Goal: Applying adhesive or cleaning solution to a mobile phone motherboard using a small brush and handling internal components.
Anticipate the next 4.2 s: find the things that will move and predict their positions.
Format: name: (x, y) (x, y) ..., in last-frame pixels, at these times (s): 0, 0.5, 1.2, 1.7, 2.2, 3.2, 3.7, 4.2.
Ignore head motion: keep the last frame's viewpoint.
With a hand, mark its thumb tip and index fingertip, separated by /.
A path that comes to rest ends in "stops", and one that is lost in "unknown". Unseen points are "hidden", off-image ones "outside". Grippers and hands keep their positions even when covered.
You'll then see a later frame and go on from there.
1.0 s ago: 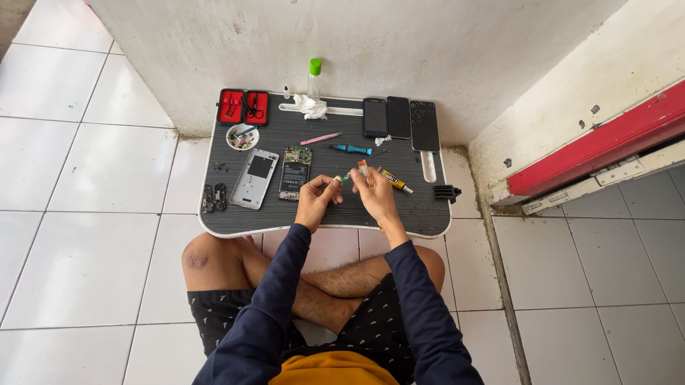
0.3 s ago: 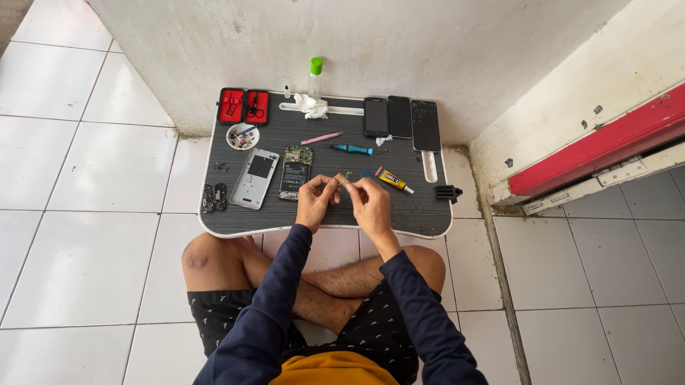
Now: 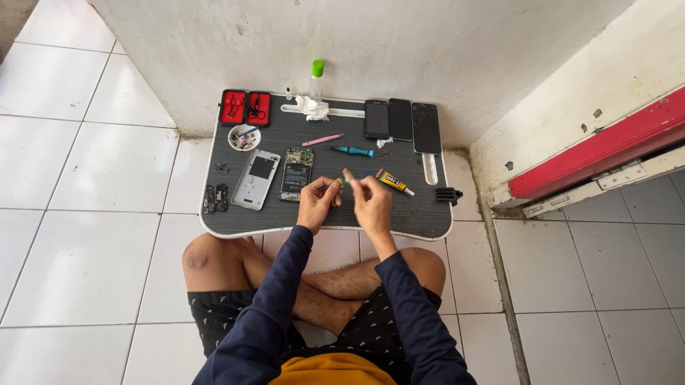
small brush: (349, 176) (343, 185) (355, 177) (343, 185) (364, 173) (357, 168) (349, 177) (343, 179)
right hand: (353, 181)/(353, 187) (346, 189)/(346, 196) (361, 181)/(357, 191) (345, 190)/(345, 198) (368, 175)/(364, 184) (348, 170)/(348, 171) (349, 180)/(353, 186) (345, 181)/(351, 189)

